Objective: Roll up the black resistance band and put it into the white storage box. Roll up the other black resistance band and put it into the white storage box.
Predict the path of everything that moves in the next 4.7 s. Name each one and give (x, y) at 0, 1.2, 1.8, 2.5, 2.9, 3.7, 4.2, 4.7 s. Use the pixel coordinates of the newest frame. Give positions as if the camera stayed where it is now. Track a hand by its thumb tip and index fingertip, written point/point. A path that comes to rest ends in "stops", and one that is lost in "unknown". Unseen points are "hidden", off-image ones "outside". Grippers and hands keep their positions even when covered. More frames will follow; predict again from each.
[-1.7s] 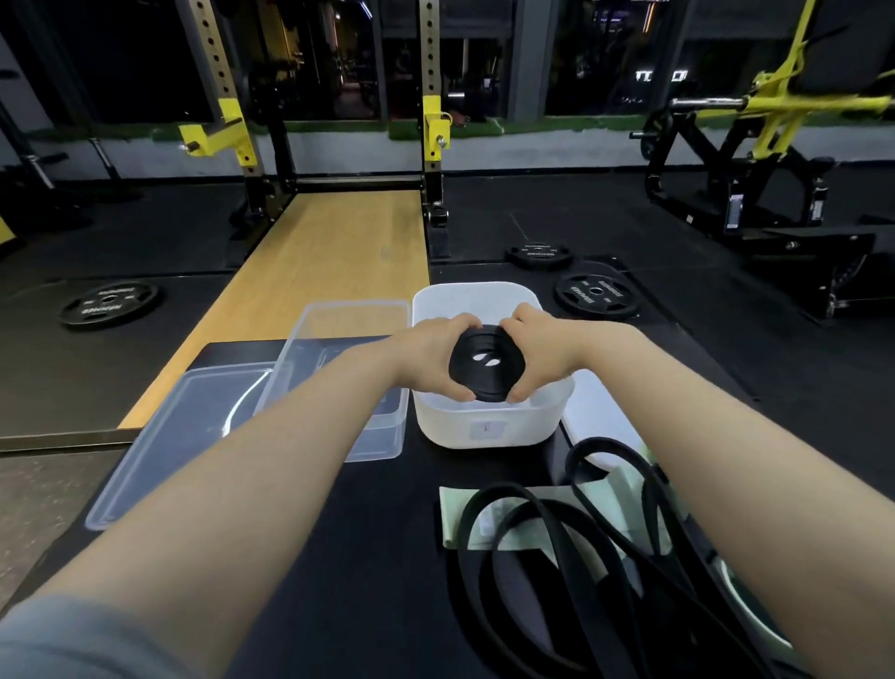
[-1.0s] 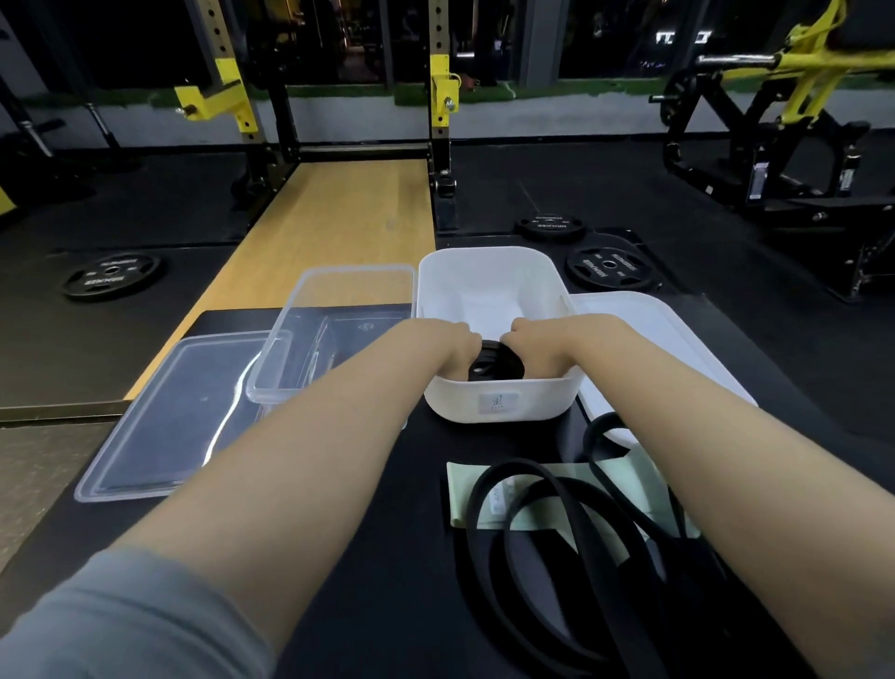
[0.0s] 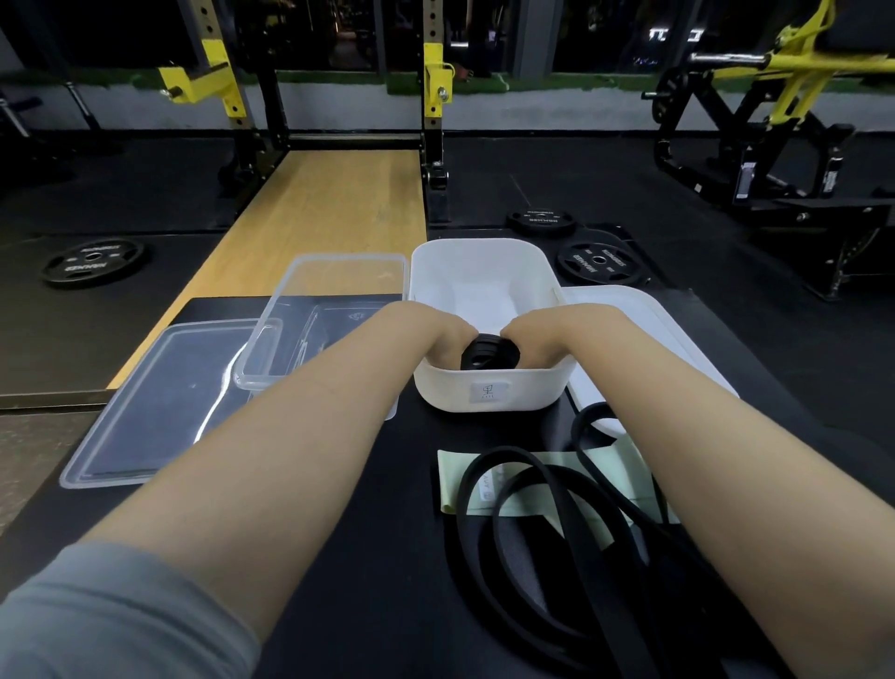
long black resistance band: (576, 546) (576, 546) (576, 546) (608, 506) (613, 510) (499, 528) (465, 515) (477, 544)
left hand: (463, 379)/(467, 358) (437, 336)/(425, 266) (430, 571)/(422, 478) (521, 618)/(513, 578) (533, 599)/(511, 603) (304, 592)/(267, 626) (263, 611)/(225, 559) (231, 617)/(313, 662)
right hand: (510, 374)/(520, 366) (509, 361)/(523, 271) (589, 628)/(592, 493) (595, 633)/(575, 557) (627, 666)/(573, 580) outside/(495, 603) outside/(430, 594) outside/(420, 624)

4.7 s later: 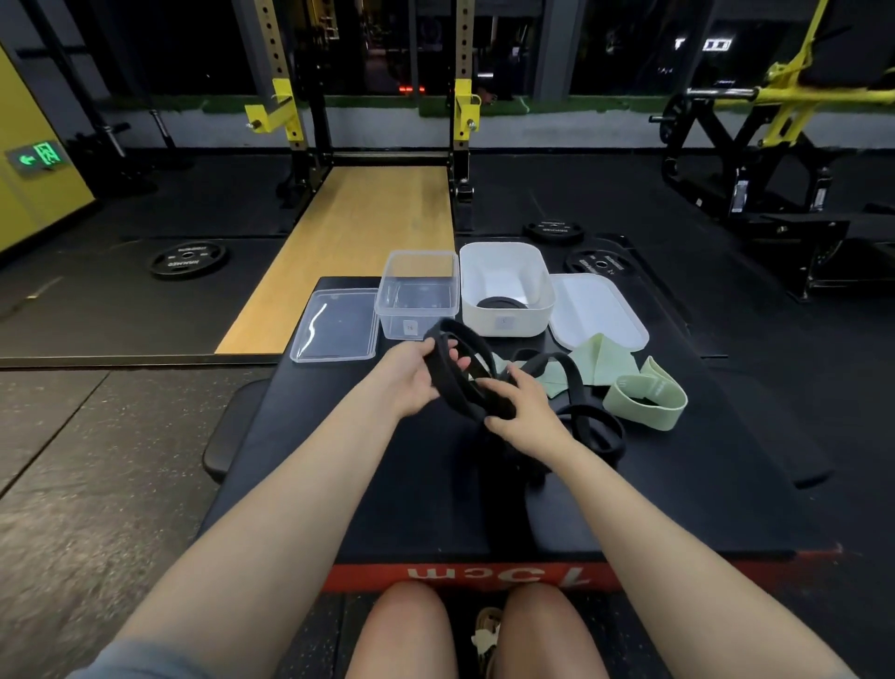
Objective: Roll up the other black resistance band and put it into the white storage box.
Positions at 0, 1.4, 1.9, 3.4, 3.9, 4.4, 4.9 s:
long black resistance band: (496, 399) (501, 422) (500, 436) (472, 439) stops
left hand: (430, 343)/(457, 347) (487, 384)/(491, 382) (474, 327)/(486, 328) (447, 329)/(457, 336) (419, 323)/(432, 331) (409, 327)/(425, 336) (409, 341)/(426, 349)
right hand: (486, 422)/(477, 382) (482, 313)/(476, 325) (472, 365)/(469, 367) (465, 380)/(440, 396) (466, 392)/(474, 386) (469, 393)/(456, 398) (483, 380)/(468, 393)

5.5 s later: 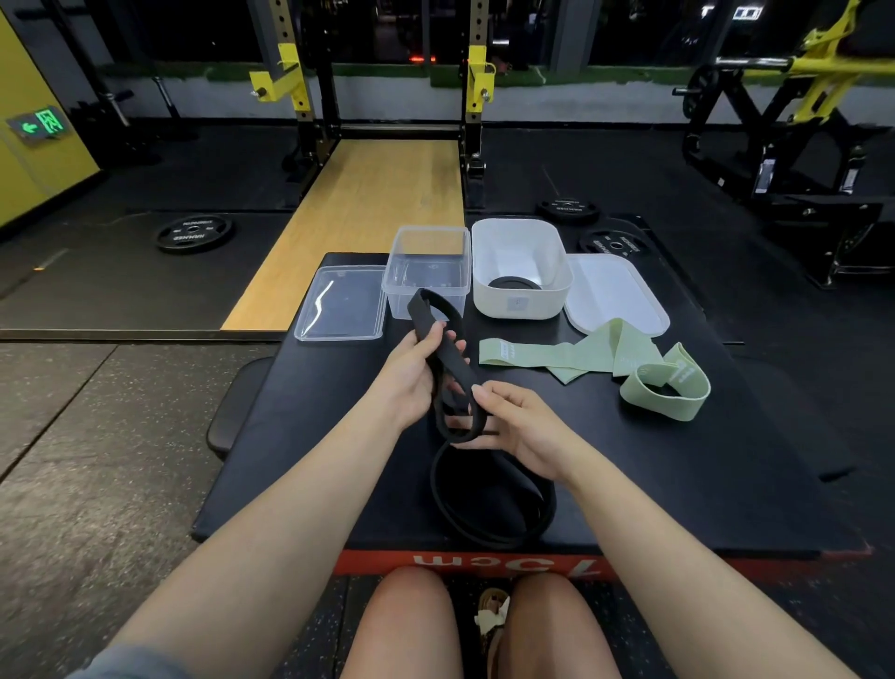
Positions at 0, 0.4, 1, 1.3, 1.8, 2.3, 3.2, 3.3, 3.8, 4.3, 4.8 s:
long black resistance band: (473, 431) (470, 435) (469, 443) (461, 447) (466, 456) (461, 450) (486, 459) (474, 466) (478, 474) (492, 466) (475, 467)
left hand: (439, 323)/(451, 324) (405, 328)/(426, 363) (404, 363)/(451, 367) (409, 372)/(434, 366) (439, 350)/(463, 351) (440, 333)/(458, 349) (447, 334)/(464, 338) (450, 334)/(465, 344) (497, 403)/(512, 431) (454, 352)/(466, 365) (479, 380)/(482, 376)
right hand: (470, 389)/(461, 409) (472, 385)/(464, 406) (469, 407)/(452, 395) (459, 445)/(454, 458) (450, 424)/(447, 429) (472, 386)/(452, 429) (462, 401)/(452, 422) (465, 373)/(447, 409) (487, 354)/(462, 370) (470, 385)/(460, 369) (481, 357)/(471, 395)

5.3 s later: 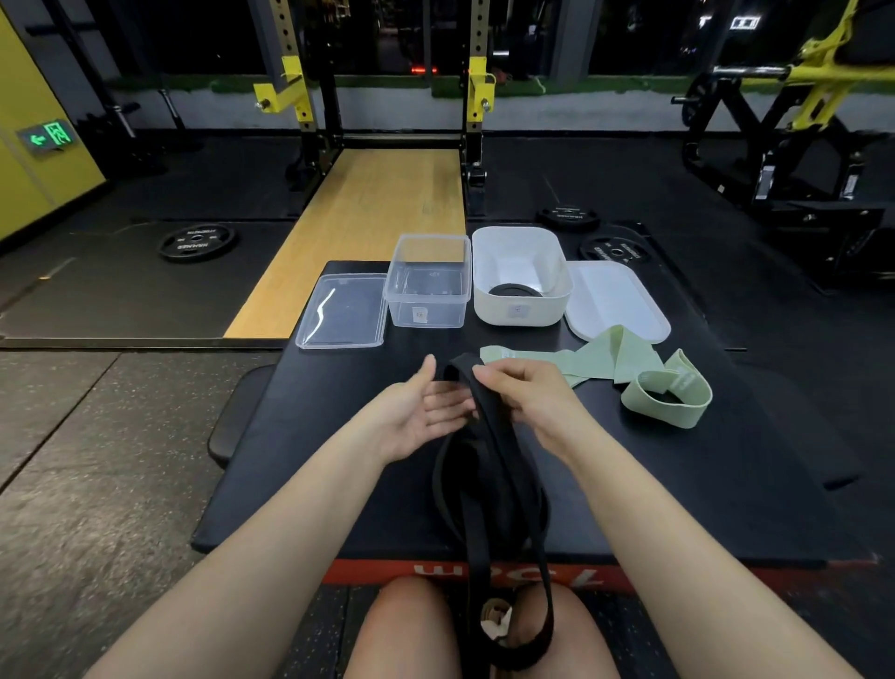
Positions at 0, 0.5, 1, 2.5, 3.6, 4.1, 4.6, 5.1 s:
long black resistance band: (492, 476) (485, 476) (476, 476) (500, 470) (511, 473) (492, 486) (516, 473) (508, 460)
left hand: (439, 358)/(470, 387) (458, 355)/(471, 354) (488, 402)/(496, 403) (486, 400)/(496, 391) (475, 360)/(495, 365) (503, 421)/(503, 432) (478, 362)/(473, 354) (446, 295)/(463, 293)
right hand: (475, 369)/(469, 379) (467, 404)/(456, 407) (477, 365)/(469, 382) (494, 351)/(483, 368) (486, 409)/(479, 431) (481, 373)/(481, 391) (495, 351)/(482, 354) (495, 336)/(483, 335)

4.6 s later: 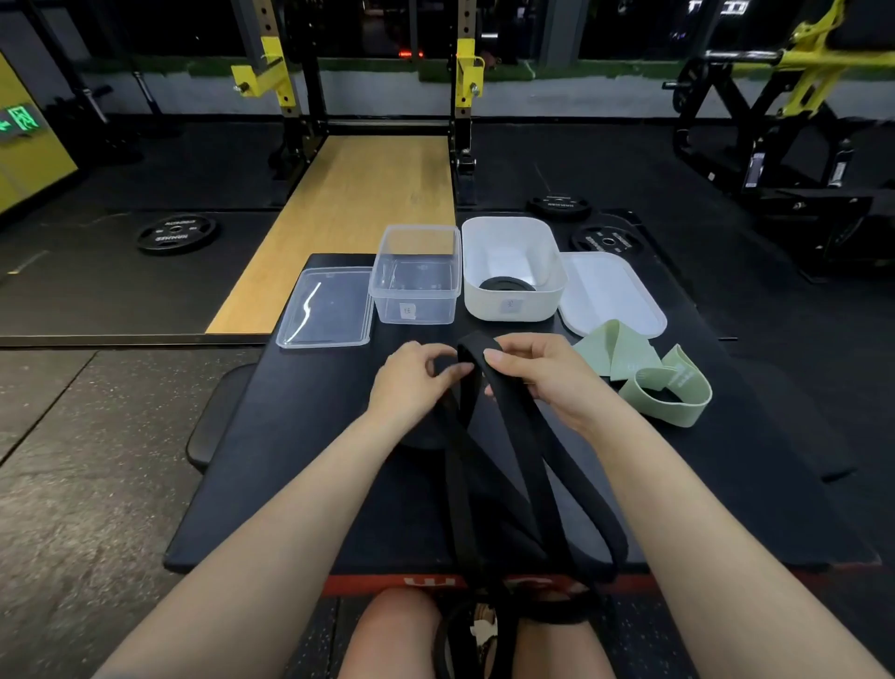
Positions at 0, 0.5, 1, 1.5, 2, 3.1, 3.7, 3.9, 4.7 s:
long black resistance band: (510, 483) (502, 469) (495, 456) (440, 468) (437, 452) (429, 466) (438, 458) (430, 464) (469, 480)
left hand: (469, 364)/(464, 354) (435, 292)/(453, 291) (423, 295)/(428, 286) (368, 387)/(355, 371) (361, 388)/(340, 368) (355, 420)/(353, 418) (402, 465)/(414, 439) (395, 452)/(398, 439) (408, 353)/(412, 355)
right hand: (487, 354)/(473, 357) (487, 337)/(475, 337) (473, 352)/(468, 337) (420, 455)/(425, 412) (451, 452)/(450, 447) (443, 483)/(448, 448) (457, 457)/(456, 435) (436, 474)/(449, 457) (450, 435)/(447, 449)

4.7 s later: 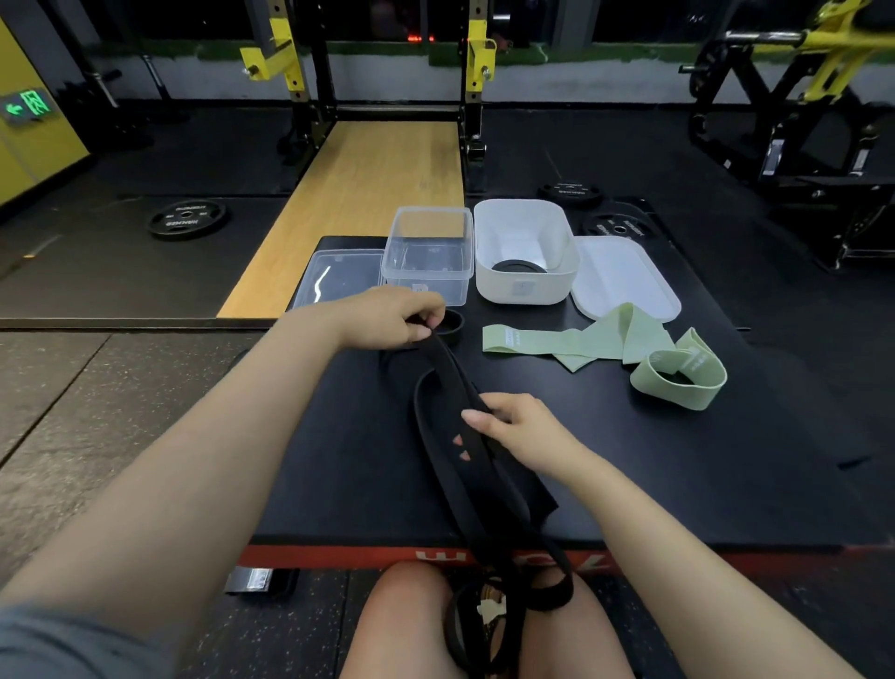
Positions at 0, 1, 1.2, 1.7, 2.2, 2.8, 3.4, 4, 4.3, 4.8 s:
long black resistance band: (482, 455) (487, 410) (490, 418) (467, 404) (468, 396) (474, 391) (476, 407) (473, 402) (451, 395) (431, 391)
left hand: (422, 329)/(427, 330) (494, 411)/(495, 407) (495, 392)/(503, 375) (438, 286)/(442, 277) (477, 414)/(487, 385) (453, 270)/(464, 271) (451, 310)/(470, 340) (466, 357)/(475, 348) (438, 375)/(444, 366) (405, 436)/(405, 437)
right hand: (464, 411)/(460, 425) (488, 304)/(462, 300) (490, 287)/(462, 290) (441, 439)/(452, 397) (463, 343)/(458, 343) (464, 373)/(446, 378) (468, 339)/(455, 344) (454, 363)/(444, 351) (473, 466)/(478, 406) (492, 467)/(482, 444)

